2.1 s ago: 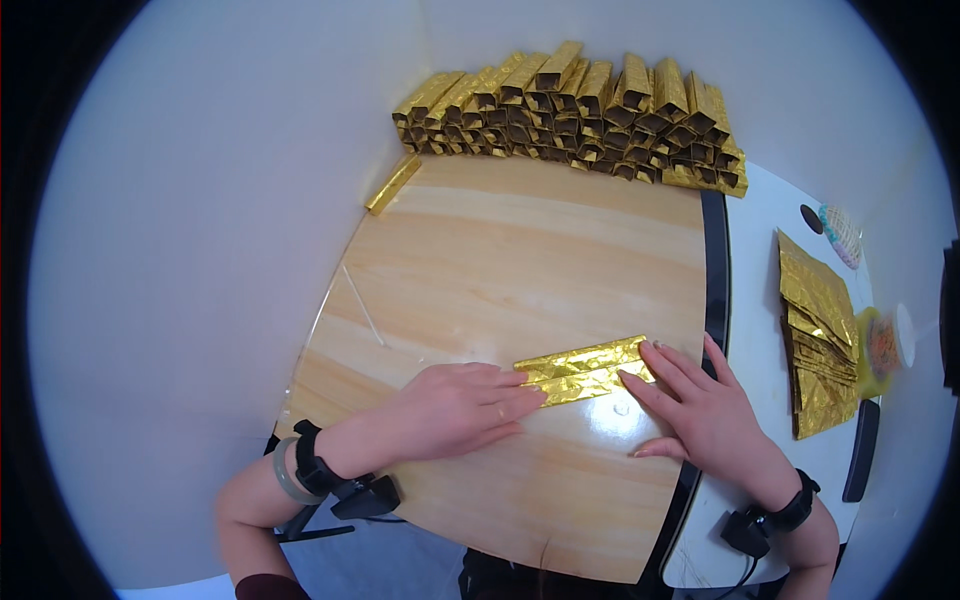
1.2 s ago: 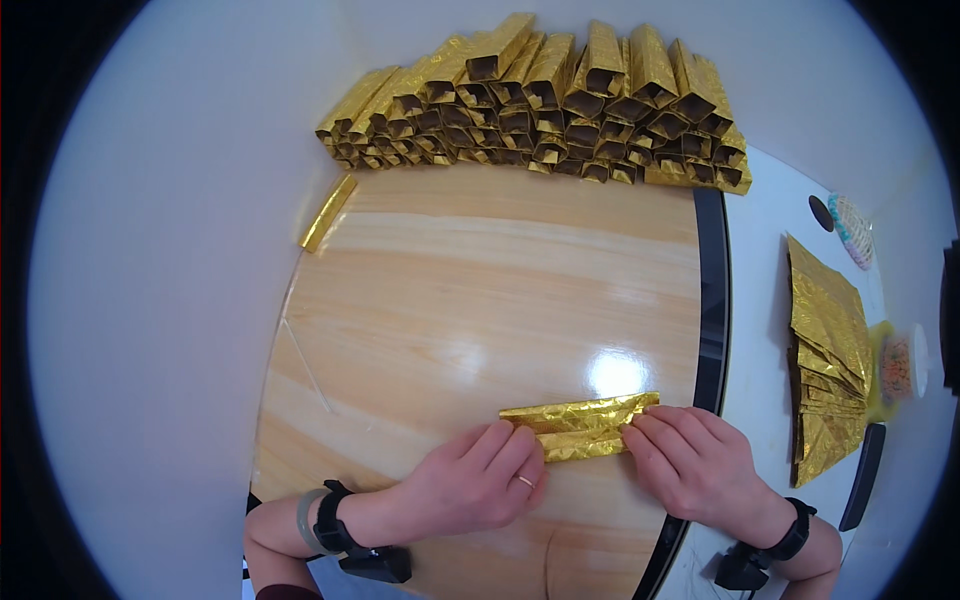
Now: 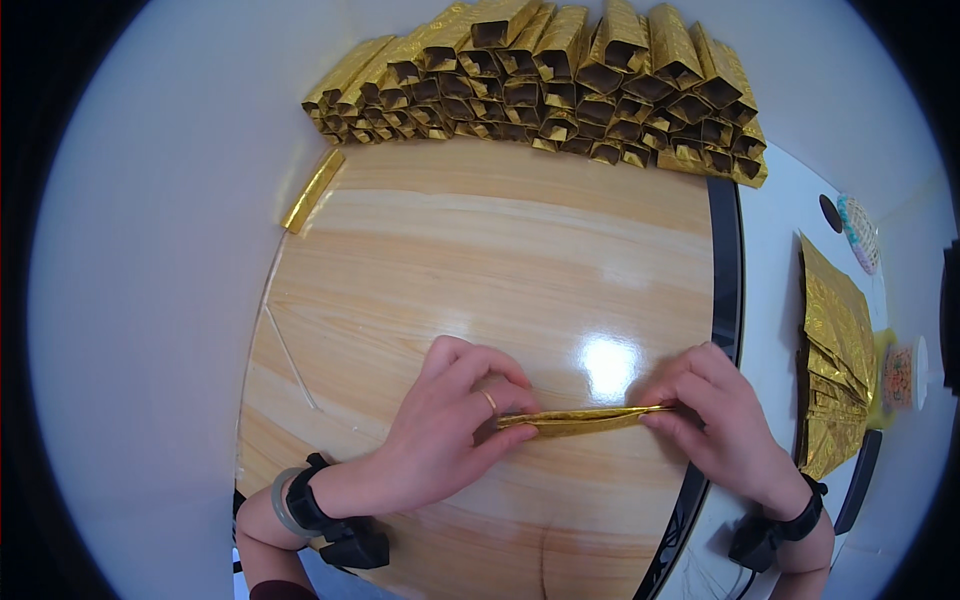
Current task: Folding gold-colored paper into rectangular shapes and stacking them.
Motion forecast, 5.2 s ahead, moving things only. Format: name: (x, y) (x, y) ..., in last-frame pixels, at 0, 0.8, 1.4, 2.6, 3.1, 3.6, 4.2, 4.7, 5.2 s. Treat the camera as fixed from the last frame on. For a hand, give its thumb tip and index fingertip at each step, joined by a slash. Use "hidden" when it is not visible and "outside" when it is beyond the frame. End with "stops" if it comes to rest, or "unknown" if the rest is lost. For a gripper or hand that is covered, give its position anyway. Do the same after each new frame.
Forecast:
folded gold foil paper: (582, 418) (584, 408) (592, 395) (571, 401) (586, 390) (581, 396) (575, 399) (596, 387) (582, 391)
left hand: (527, 426)/(526, 402) (554, 428)/(537, 388) (522, 453)/(581, 437) (484, 444)/(535, 438) (490, 447)/(534, 442) (482, 446)/(531, 445) (483, 446)/(522, 443) (480, 442)/(525, 438) (476, 444)/(517, 439)
right hand: (652, 423)/(652, 403) (659, 428)/(621, 391) (604, 490)/(621, 370) (612, 493)/(625, 374) (543, 521)/(546, 406) (623, 462)/(623, 367) (588, 495)/(595, 389) (553, 497)/(556, 392) (624, 450)/(624, 355)

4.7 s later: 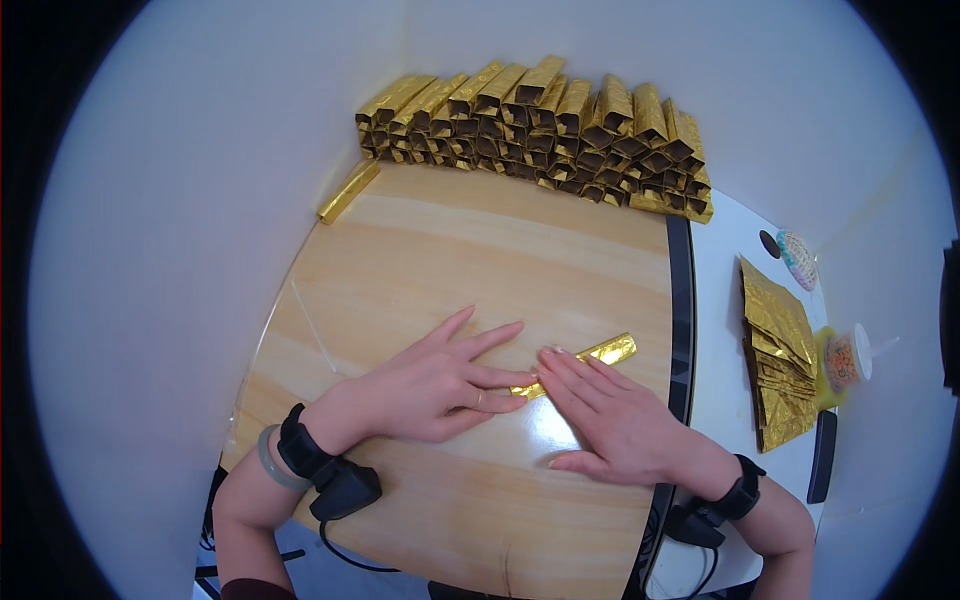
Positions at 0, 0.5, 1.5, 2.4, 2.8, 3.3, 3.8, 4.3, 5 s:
folded gold foil paper: (585, 358) (572, 367) (562, 364) (581, 353) (621, 370) (689, 416) (681, 399) (715, 382) (656, 343)
left hand: (486, 412)/(525, 409) (481, 416)/(517, 411) (510, 410)/(523, 391) (536, 382)/(532, 375) (595, 387)/(585, 373) (685, 424)/(676, 446) (669, 413)/(665, 427) (664, 398)/(663, 390) (655, 396)/(652, 332)
right hand: (554, 456)/(553, 366) (608, 418)/(603, 341) (610, 395)/(601, 335) (626, 362)/(618, 348) (658, 377)/(651, 363) (712, 409)/(690, 406) (729, 376)/(706, 370) (754, 356)/(736, 354) (726, 326)/(722, 274)

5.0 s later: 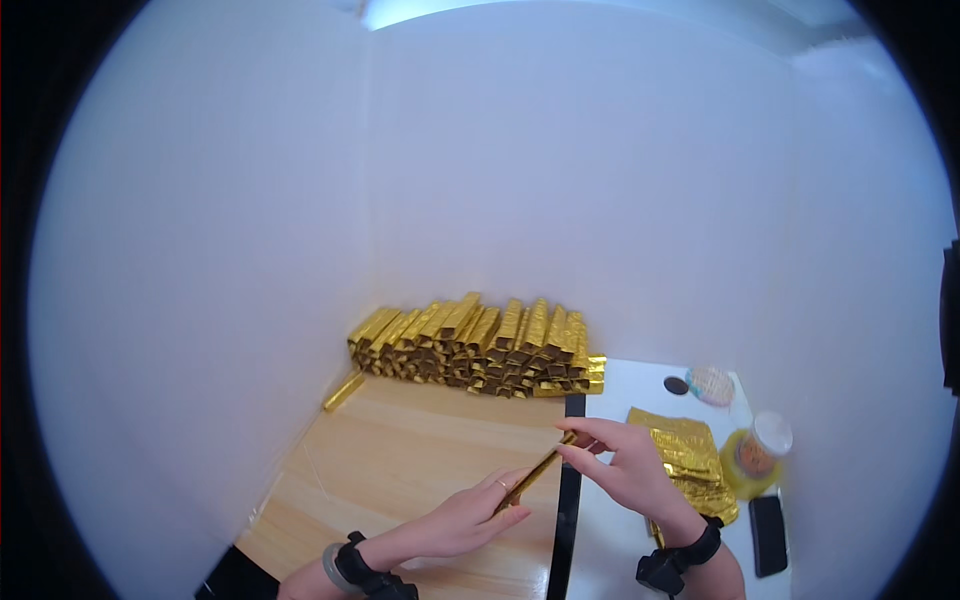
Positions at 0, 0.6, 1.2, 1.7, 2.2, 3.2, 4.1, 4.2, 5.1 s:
folded gold foil paper: (534, 472) (572, 496) (571, 521) (568, 528) (563, 546) (559, 536) (551, 561) stops
left hand: (539, 507)/(544, 470) (563, 486)/(580, 446) (557, 512)/(560, 503) (561, 539)/(557, 527) (566, 549)/(563, 542) (574, 514)/(566, 508) (560, 550)/(555, 535) (560, 549)/(555, 534) (568, 549)/(562, 536)
right hand: (576, 455)/(575, 425) (613, 489)/(611, 436) (602, 518)/(600, 497) (603, 527)/(603, 516) (604, 538)/(603, 526) (588, 535)/(585, 516) (590, 543)/(580, 533) stops

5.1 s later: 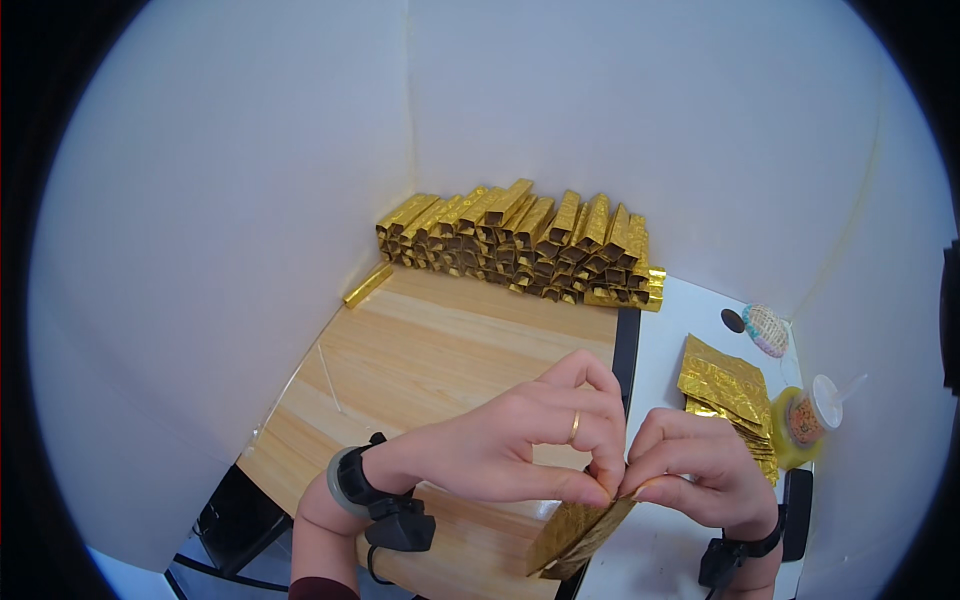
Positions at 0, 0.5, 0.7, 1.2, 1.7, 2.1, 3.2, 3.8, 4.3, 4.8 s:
folded gold foil paper: (578, 535) (549, 541) (541, 542) (550, 520) (652, 347) (651, 316) (596, 320) (606, 497) (601, 496) (586, 527)
left hand: (601, 516)/(596, 498) (612, 504)/(597, 487) (618, 501)/(603, 484) (624, 480)/(619, 466) (574, 359)/(587, 323) (572, 341)/(573, 283) (503, 276)/(500, 257) (609, 470)/(618, 455) (607, 464)/(615, 450) (611, 478)/(622, 468)
right hand: (629, 504)/(617, 491) (621, 506)/(615, 490) (619, 506)/(616, 491) (626, 486)/(625, 477) (740, 334)/(730, 351) (743, 336)/(732, 354) (692, 362)/(681, 381) (641, 470)/(644, 436) (645, 475)/(654, 449) (643, 491)/(659, 465)

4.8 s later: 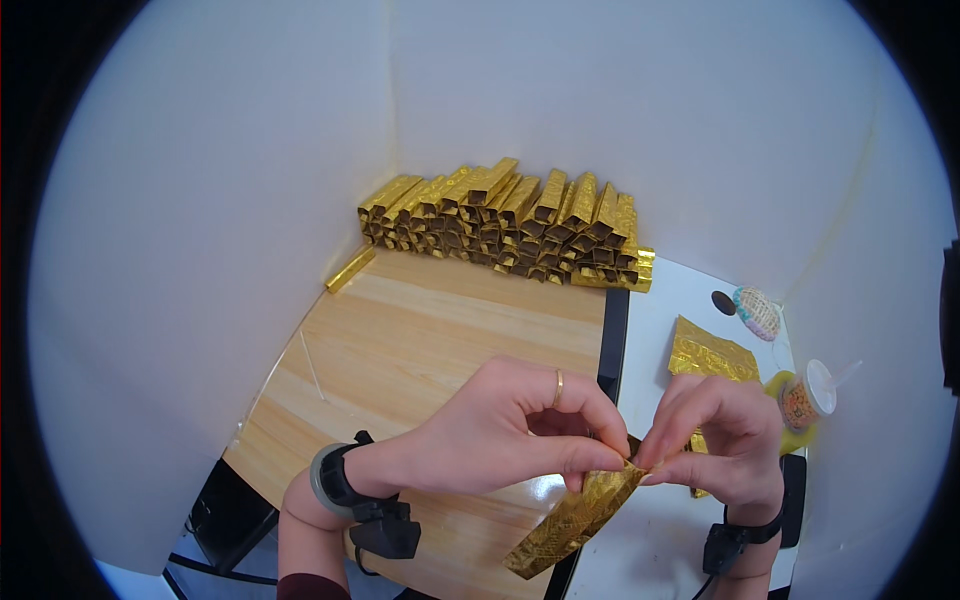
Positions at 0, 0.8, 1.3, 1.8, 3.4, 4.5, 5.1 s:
folded gold foil paper: (578, 519) (557, 526) (554, 515) (567, 519) (569, 520) (563, 532) (561, 532)
right hand: (637, 481)/(654, 453) (636, 491)/(648, 465) (629, 493)/(636, 459) (644, 490)/(650, 439) (643, 501)/(650, 447) unknown

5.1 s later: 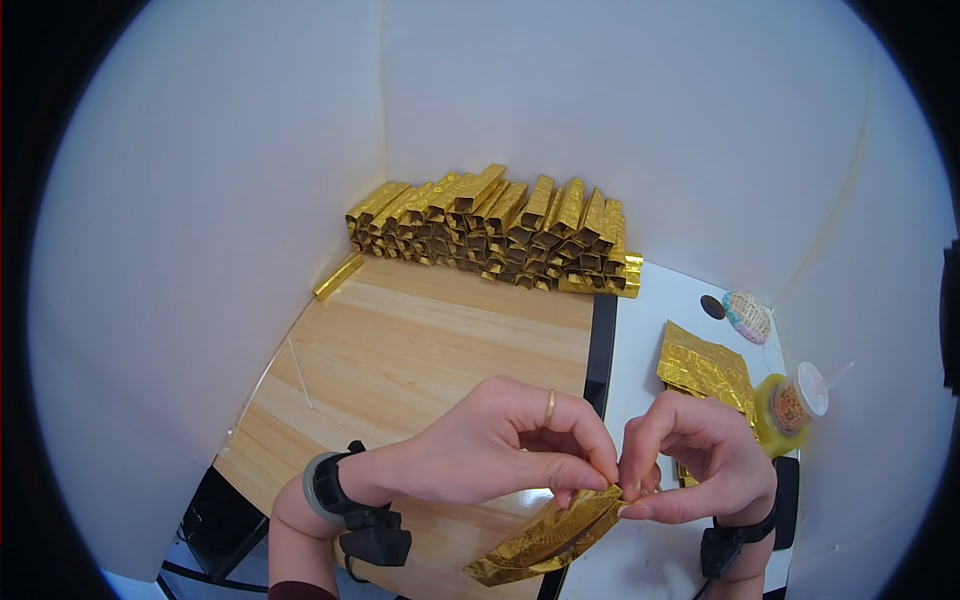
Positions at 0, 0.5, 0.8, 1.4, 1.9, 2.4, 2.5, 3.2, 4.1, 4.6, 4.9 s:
folded gold foil paper: (547, 540) (543, 538) (544, 535) (561, 532) (572, 532) (562, 534) (559, 540) (589, 534) (607, 294) (629, 328) (618, 336)
left hand: (592, 487)/(602, 477) (590, 479)/(608, 479) (593, 479)/(609, 475) (589, 479)/(601, 462) (591, 476)/(598, 462) (594, 474)/(605, 463) (596, 486)/(608, 477) (593, 478)/(602, 463) (497, 289)/(501, 265) (546, 346)/(555, 298) (559, 374)/(570, 324)

